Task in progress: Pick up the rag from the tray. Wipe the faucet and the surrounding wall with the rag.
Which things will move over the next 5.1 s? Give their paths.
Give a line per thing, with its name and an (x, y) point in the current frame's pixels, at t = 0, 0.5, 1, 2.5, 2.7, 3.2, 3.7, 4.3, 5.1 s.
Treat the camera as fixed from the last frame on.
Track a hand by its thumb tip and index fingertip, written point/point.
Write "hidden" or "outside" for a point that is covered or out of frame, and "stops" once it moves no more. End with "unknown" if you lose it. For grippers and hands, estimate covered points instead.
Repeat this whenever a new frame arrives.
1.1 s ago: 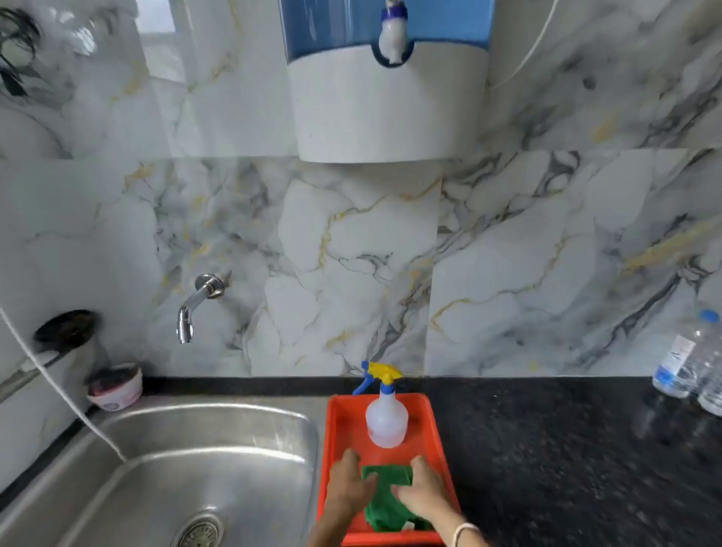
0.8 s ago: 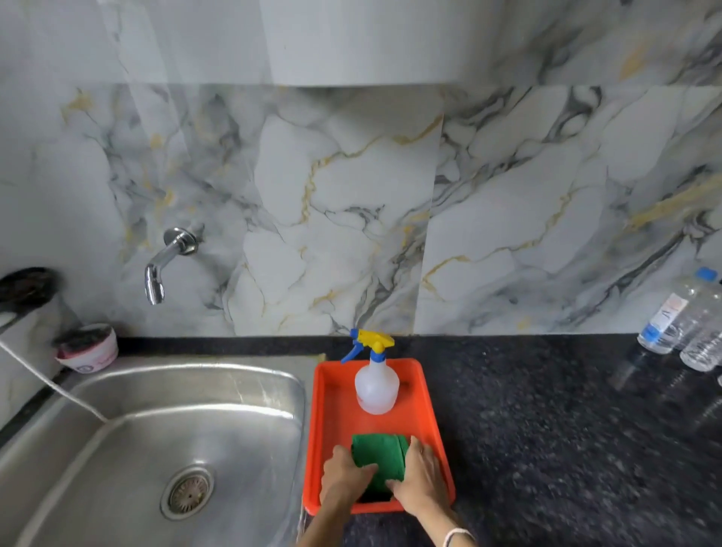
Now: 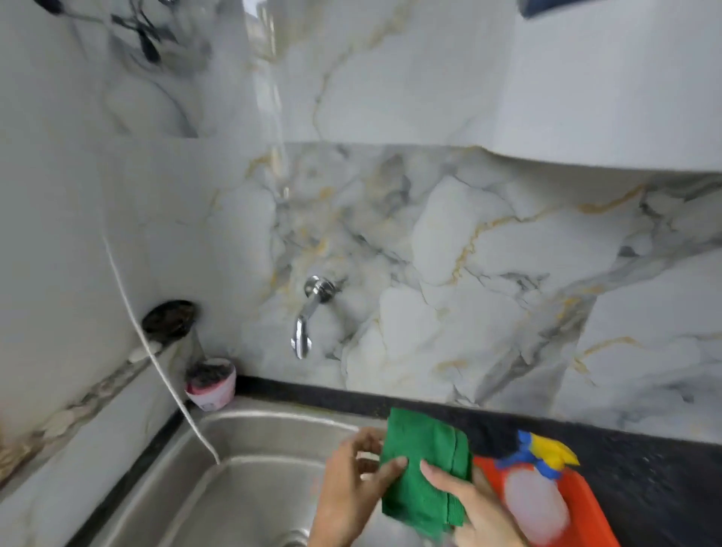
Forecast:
green rag: (425, 469) (294, 282) (326, 299) (300, 319) (300, 341) (325, 343) (304, 362) (297, 303) (300, 380)
left hand: (407, 464)/(396, 450) (281, 235)/(277, 205) (289, 235)/(281, 206) (284, 237)/(281, 206) (284, 237)/(281, 206) (284, 237)/(281, 206) (284, 238)/(280, 207) (285, 238)/(280, 207) (272, 271)/(273, 255)
right hand: (413, 478)/(408, 448) (313, 289)/(286, 269) (343, 316)/(326, 288) (291, 339)/(290, 318) (295, 356)/(288, 338) (342, 332)/(322, 332) (317, 346)/(306, 351) (286, 320)/(298, 303) (293, 398)/(298, 374)

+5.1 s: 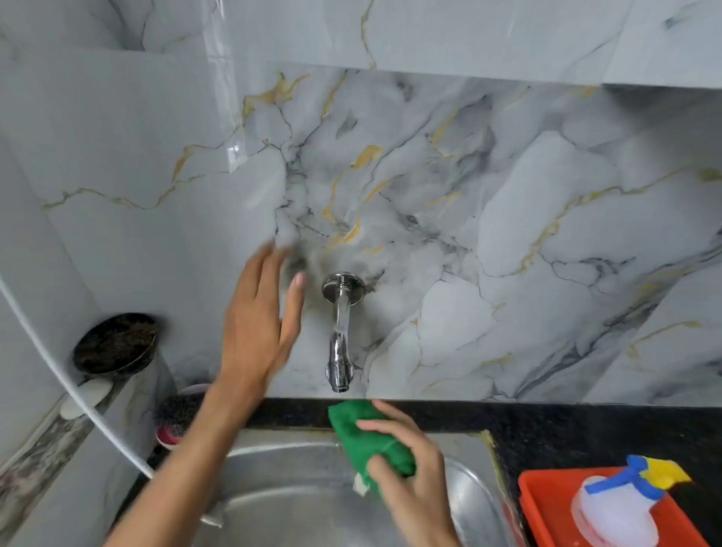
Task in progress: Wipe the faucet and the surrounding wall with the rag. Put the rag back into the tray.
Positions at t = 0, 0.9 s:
green rag: (369, 441) outside
left hand: (298, 275)/(290, 249) outside
right hand: (360, 469)/(356, 426) outside

